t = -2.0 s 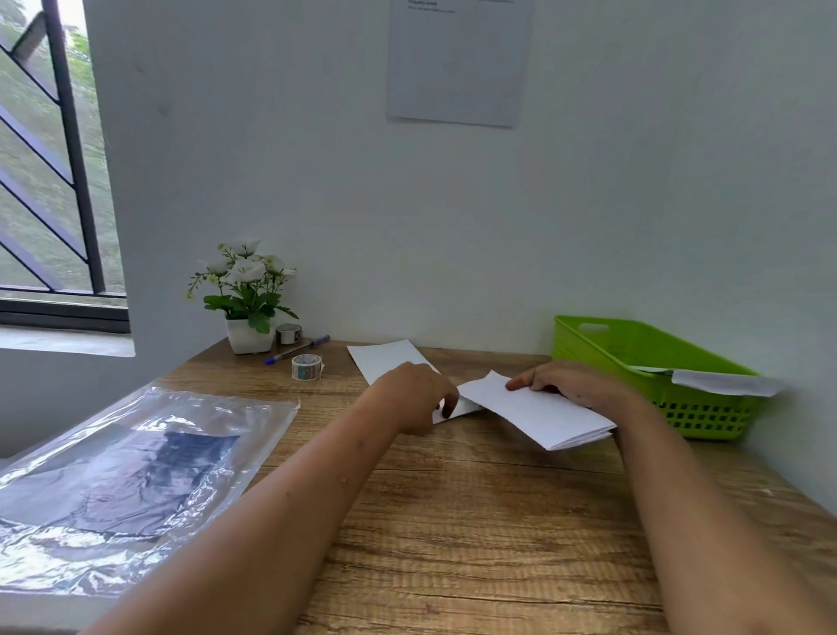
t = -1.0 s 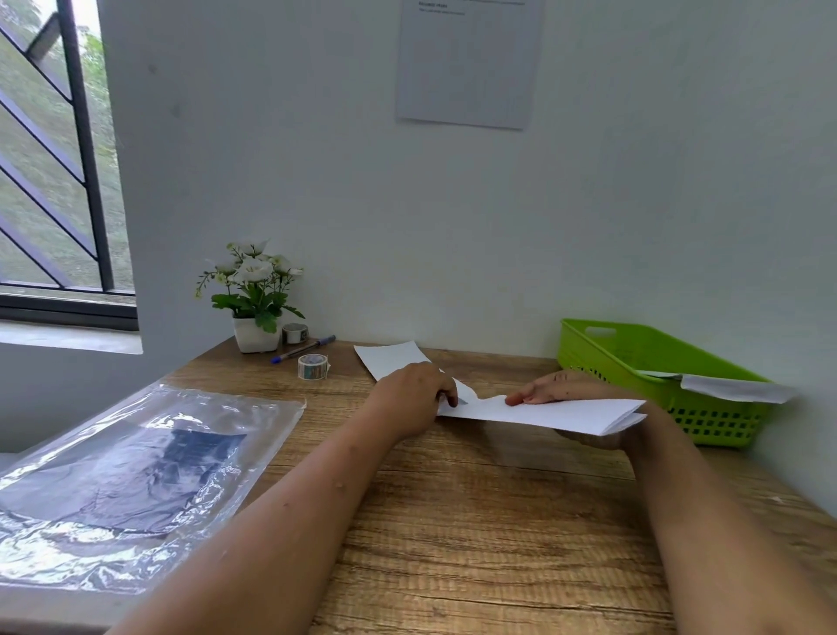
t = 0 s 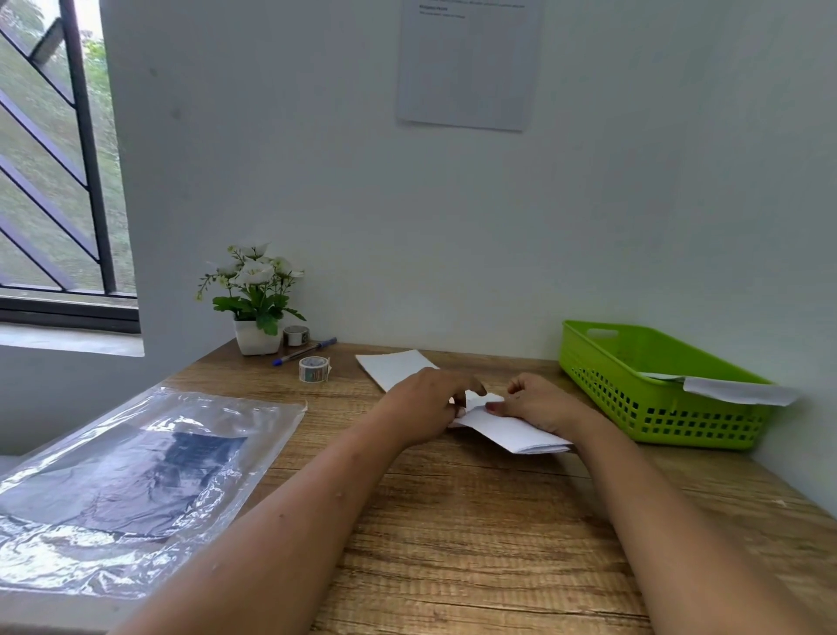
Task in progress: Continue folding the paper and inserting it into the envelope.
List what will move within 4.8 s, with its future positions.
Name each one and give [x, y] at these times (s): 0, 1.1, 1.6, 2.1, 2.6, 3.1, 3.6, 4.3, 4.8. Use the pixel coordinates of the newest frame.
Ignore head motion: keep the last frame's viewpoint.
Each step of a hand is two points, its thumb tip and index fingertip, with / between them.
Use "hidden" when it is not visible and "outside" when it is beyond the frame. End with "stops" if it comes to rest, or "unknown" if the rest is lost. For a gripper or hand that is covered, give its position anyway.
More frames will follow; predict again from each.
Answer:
folded white paper: [504, 427] [465, 415] [460, 405] hidden hidden hidden hidden hidden hidden
white envelope: [420, 380] [428, 379] [421, 378] [440, 384] [445, 384] [454, 384] [456, 389] stops
roll of stamps: [314, 371] [314, 371] [314, 371] [314, 371] [314, 371] [314, 371] [314, 371] [314, 371] [355, 367]
left hand: [454, 402]/[482, 388] [436, 400]/[461, 400] [444, 397]/[465, 394] [459, 402]/[476, 400] [456, 409]/[461, 408] [458, 426]/[461, 413] [443, 422]/[444, 418] [426, 417]/[432, 410] [323, 367]/[313, 347]
right hand: [482, 405]/[499, 397] [478, 411]/[488, 390] [462, 403]/[473, 376] [454, 406]/[470, 392] [453, 406]/[463, 399] [457, 439]/[468, 423] [470, 426]/[472, 425] [489, 437]/[498, 426] [485, 412]/[471, 403]

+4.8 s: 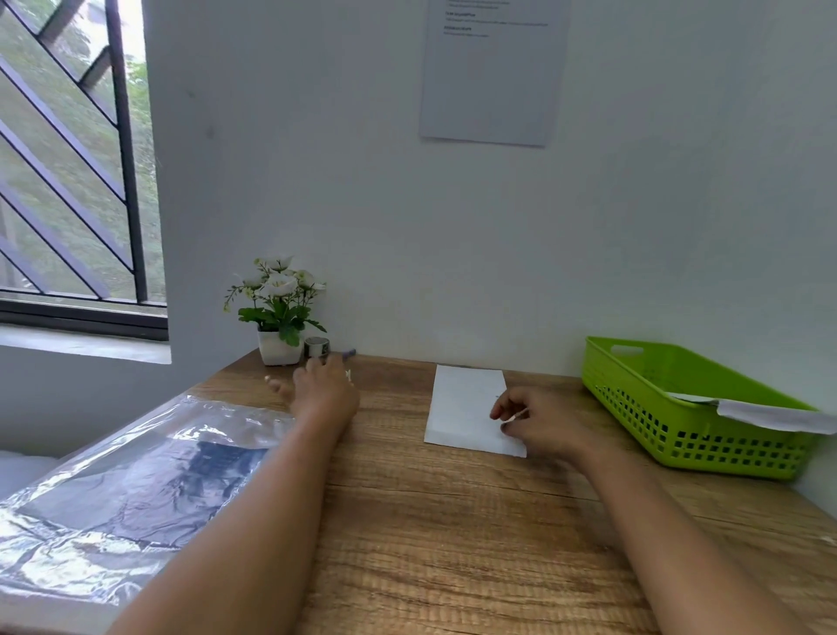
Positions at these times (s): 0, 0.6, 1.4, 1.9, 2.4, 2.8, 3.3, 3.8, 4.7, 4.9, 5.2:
white envelope: [472, 407] [472, 407] [472, 407] [472, 407] [472, 407] [473, 406] [467, 401] [468, 355] [481, 388] [486, 392] [485, 396]
roll of stamps: [375, 381] [426, 378] [463, 401] [358, 375] [339, 383] [325, 389] stops
single postage stamp: hidden hidden [483, 391] [491, 396] [498, 394] [515, 393] [512, 397] hidden hidden hidden hidden
left hand: [343, 380]/[334, 359] [433, 392]/[426, 386] [473, 409]/[455, 407] [344, 374]/[344, 380] [374, 387]/[369, 373] [498, 456]/[491, 446] [482, 427]/[485, 424] [449, 347]/[450, 354] [391, 338]/[395, 347] [390, 346]/[397, 357] [394, 358]/[394, 356]
right hand: [505, 430]/[491, 420] [478, 395]/[468, 384] [475, 396]/[474, 385] [488, 389]/[491, 390] [495, 388]/[506, 391] [515, 389]/[522, 390] [513, 395]/[518, 389] [541, 394]/[520, 379] [552, 376]/[583, 354] [562, 376]/[589, 349] [564, 379]/[588, 344]

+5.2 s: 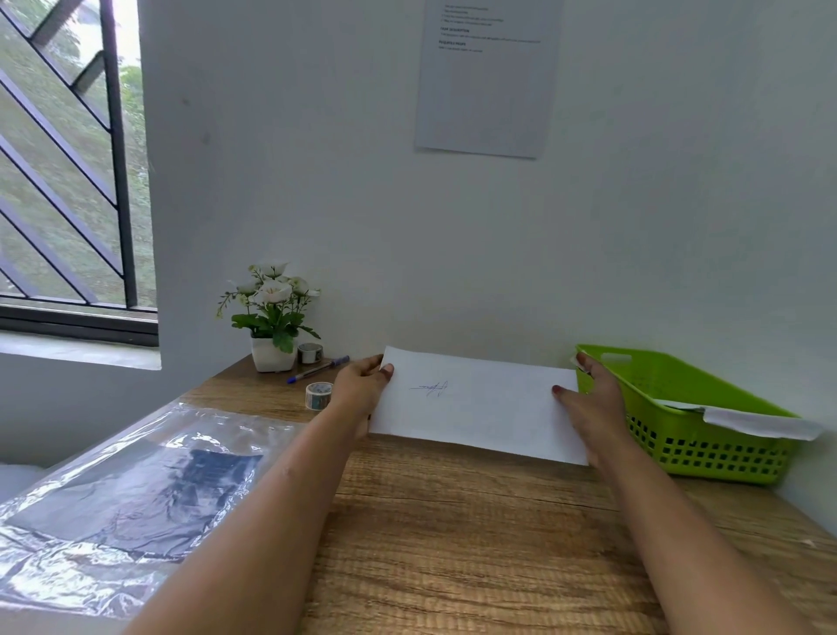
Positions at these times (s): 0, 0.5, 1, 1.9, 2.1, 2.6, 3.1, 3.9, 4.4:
white envelope: [479, 403] [469, 407] [473, 410] [461, 439] [461, 435] [463, 425] [462, 437] [453, 435] [453, 435]
single postage stamp: hidden hidden hidden [552, 379] [545, 379] [537, 388] [527, 410] [536, 418] [530, 421]
left hand: [389, 365]/[388, 363] [383, 349]/[391, 359] [384, 349]/[396, 357] [363, 398]/[386, 397] [361, 404]/[384, 398] [370, 422]/[389, 388] [375, 415]/[395, 391] [468, 428]/[468, 371] [483, 448]/[505, 401]
right hand: [556, 386]/[579, 352] [542, 393]/[560, 356] [548, 392]/[563, 359] [555, 380]/[552, 365] [551, 376]/[553, 363] [548, 396]/[538, 387] [550, 434]/[522, 414] [544, 422]/[529, 420] [538, 420]/[527, 420]

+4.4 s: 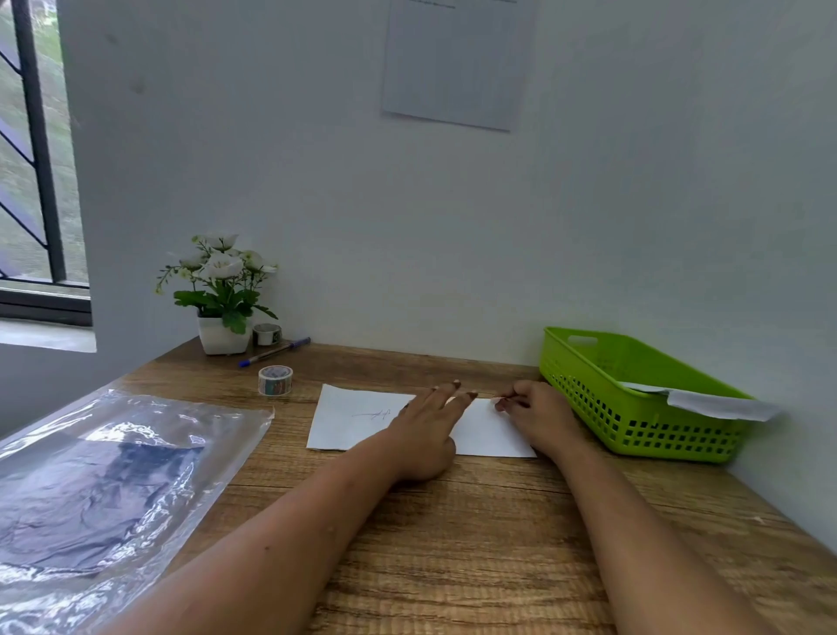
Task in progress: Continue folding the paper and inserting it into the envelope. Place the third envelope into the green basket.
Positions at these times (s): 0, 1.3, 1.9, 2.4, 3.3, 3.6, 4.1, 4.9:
left hand: [448, 433]/[472, 385] [473, 446]/[471, 416] [473, 445]/[471, 417] [472, 443]/[471, 417] [464, 435]/[460, 408] [465, 435]/[459, 409] [465, 437]/[458, 410] [319, 374]/[351, 375]
right hand: [505, 403]/[494, 404] [498, 410]/[494, 412] [503, 417]/[489, 419] [498, 408]/[487, 401] [524, 419]/[507, 414] [510, 412]/[489, 401] [515, 417]/[496, 418] [511, 416]/[519, 393]

